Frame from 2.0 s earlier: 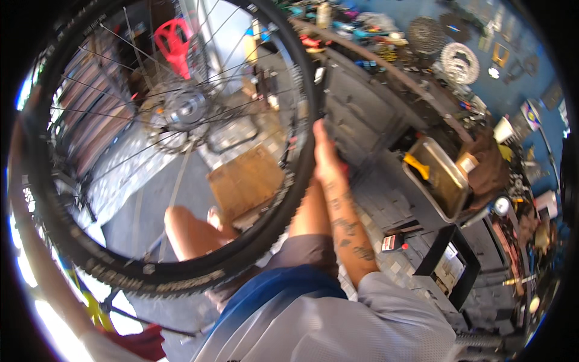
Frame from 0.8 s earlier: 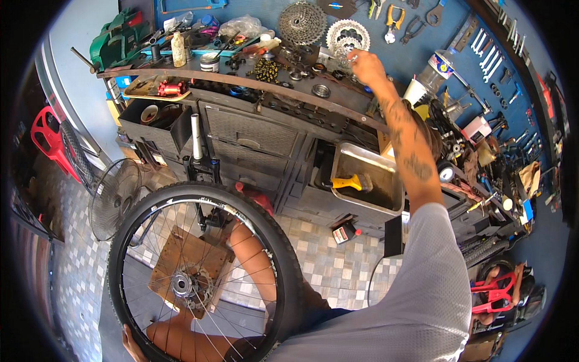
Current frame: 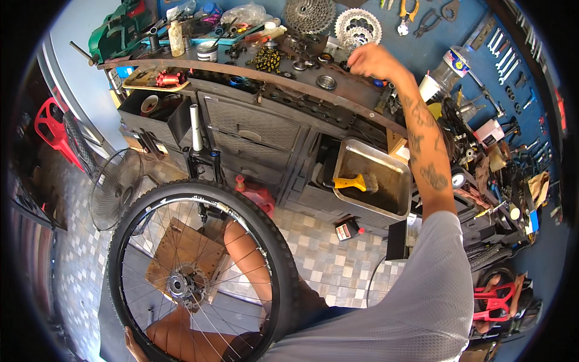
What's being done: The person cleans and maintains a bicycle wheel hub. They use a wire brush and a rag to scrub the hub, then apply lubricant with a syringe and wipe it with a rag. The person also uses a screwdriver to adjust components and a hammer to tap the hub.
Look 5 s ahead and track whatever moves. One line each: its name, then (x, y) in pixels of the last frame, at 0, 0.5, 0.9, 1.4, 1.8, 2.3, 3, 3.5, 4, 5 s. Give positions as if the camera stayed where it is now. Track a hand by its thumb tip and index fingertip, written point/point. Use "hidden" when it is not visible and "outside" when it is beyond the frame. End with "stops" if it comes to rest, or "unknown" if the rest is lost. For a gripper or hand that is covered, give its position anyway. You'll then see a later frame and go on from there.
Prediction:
brown rag: (428, 145) (423, 147) (450, 132) (465, 135) (465, 135) (465, 135) (465, 135) (465, 135) hidden hidden
hammer with black handle and blue-padded head: hidden hidden hidden hidden outside (55, 136) (97, 351) outside outside outside
metal rod punch: hidden hidden hidden hidden hidden hidden hidden (415, 87) (361, 56) (168, 286)
left hand: (127, 330)/(129, 325) (124, 310)/(125, 307) (124, 308)/(126, 306) (126, 326)/(129, 324) (132, 338)/(129, 339) (36, 268)/(35, 236) (107, 352)/(105, 340) outside/(130, 358) outside outside
right hand: (353, 73)/(350, 67) (410, 107)/(423, 101) (477, 98)/(480, 104) outside outside (82, 174)/(108, 133) (411, 107)/(417, 116) (412, 83)/(421, 89) (362, 75)/(362, 70) (179, 286)/(171, 279)

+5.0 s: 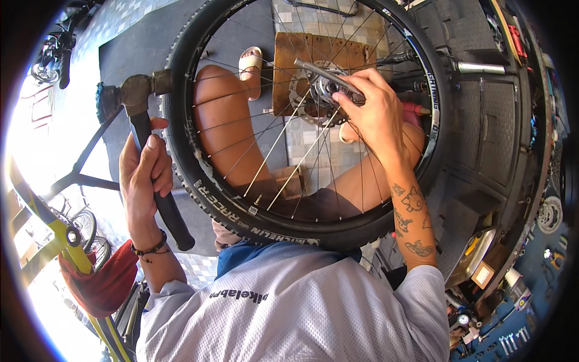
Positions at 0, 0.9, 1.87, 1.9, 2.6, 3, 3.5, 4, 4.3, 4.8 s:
hammer with black handle and blue-padded head: (147, 140) (158, 131) (301, 89) (301, 87) (302, 91) (302, 91) (300, 86) (190, 86) (172, 110) (370, 36)
metal rod punch: (327, 76) (312, 110) (371, 72) (372, 70) (372, 76) (372, 77) (377, 81) (450, 90) (352, 78) (354, 71)
left hand: (151, 134)/(164, 124) (164, 128)/(177, 118) (303, 100)/(296, 82) (304, 99)/(297, 80) (306, 102)/(301, 81) (305, 103)/(302, 83) (303, 95)/(296, 79) (199, 61)/(213, 51) (186, 42)/(214, 31) (399, 29)/(328, 15)
right hand: (339, 94)/(343, 80) (333, 117)/(332, 93) (359, 92)/(363, 82) (359, 92)/(362, 81) (357, 93)/(361, 83) (357, 93)/(361, 81) (368, 86)/(374, 75) (417, 68)/(409, 66) (350, 59)/(351, 58) (337, 87)/(337, 82)

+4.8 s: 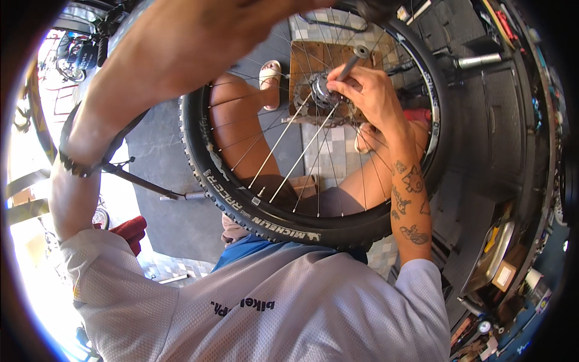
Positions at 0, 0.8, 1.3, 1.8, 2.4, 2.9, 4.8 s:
hammer with black handle and blue-padded head: (317, 5) (329, 22) (353, 22) (366, 22) (359, 26) hidden hidden
metal rod punch: (349, 69) (350, 67) (351, 67) (358, 57) (346, 55) (354, 53) (351, 58)
left hand: outside/(292, 1) (325, 27)/(294, 42) (349, 22)/(312, 30) outside outside outside outside
right hand: (335, 84)/(335, 80) (334, 83)/(336, 80) (334, 82)/(336, 79) (338, 70)/(339, 66) (330, 72)/(335, 68) stops

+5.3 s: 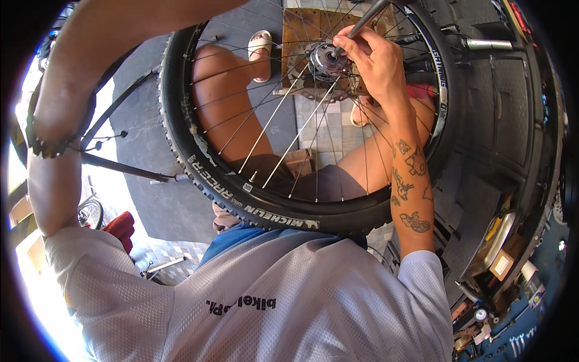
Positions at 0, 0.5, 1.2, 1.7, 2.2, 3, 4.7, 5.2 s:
hammer with black handle and blue-padded head: hidden hidden hidden hidden hidden (92, 44) (94, 79) (101, 67)
metal rod punch: (360, 26) (356, 25) (356, 32) (367, 28) (359, 30) (363, 42) (344, 41) (343, 37)
right hand: (336, 39)/(341, 36) (332, 43)/(336, 39) (334, 49)/(336, 43) (339, 41)/(341, 35) (337, 45)/(340, 41) outside outside/(335, 30) outside/(340, 28)

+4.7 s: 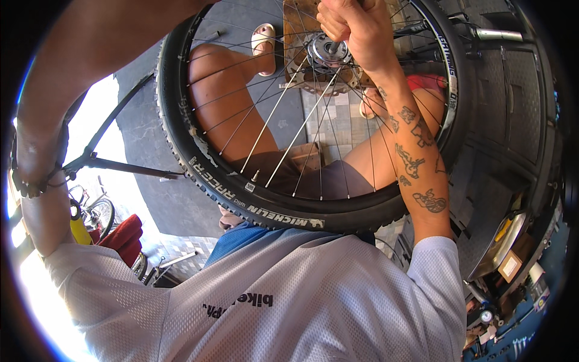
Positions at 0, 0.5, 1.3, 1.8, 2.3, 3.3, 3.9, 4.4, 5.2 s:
bicycle wheel with black tire: (320, 74) (320, 74) (320, 74) (320, 74) (320, 74) (320, 74) (318, 67) (318, 67) (336, 70)
hammer with black handle and blue-padded head: (71, 113) (77, 99) (80, 82) (73, 74) (67, 66) (459, 43) (531, 305) (516, 322) (529, 313)
metal rod punch: (342, 32) (341, 27) (338, 37) (337, 36) (341, 41) (497, 86) hidden hidden hidden
left hand: outside outside outside outside outside (297, 33)/(321, 10) (287, 60)/(314, 44) (292, 50)/(314, 45) (321, 40)/(317, 34)
right hand: outside/(331, 20) outside/(338, 18) outside/(346, 18) outside/(336, 23) outside/(355, 23) (426, 89)/(435, 24) unknown

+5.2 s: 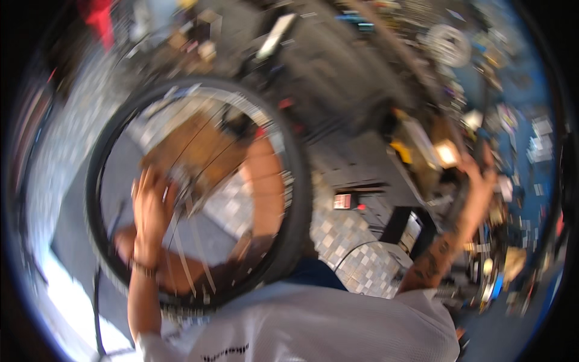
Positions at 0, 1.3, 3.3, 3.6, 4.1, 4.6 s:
bicycle wheel with black tire: (194, 190) (184, 184) (177, 186) (185, 189) stops
brown rag: hidden (494, 173) (475, 172) (540, 151) (104, 290) (163, 271)
hammer with black handle and blue-padded head: (487, 154) (477, 164) (466, 171) (466, 171) hidden hidden
metal rod punch: hidden hidden (509, 191) (477, 202) (233, 235) (170, 238)
left hand: (171, 183)/(167, 181) (89, 220)/(89, 229) (78, 238)/(76, 236) (75, 203)/(77, 191) (118, 345)/(90, 311) (179, 255)/(173, 238)
right hand: (467, 158)/(479, 143) (472, 142)/(470, 150) (492, 166)/(495, 172) (546, 163)/(547, 160) (226, 241)/(212, 212) (178, 241)/(161, 227)

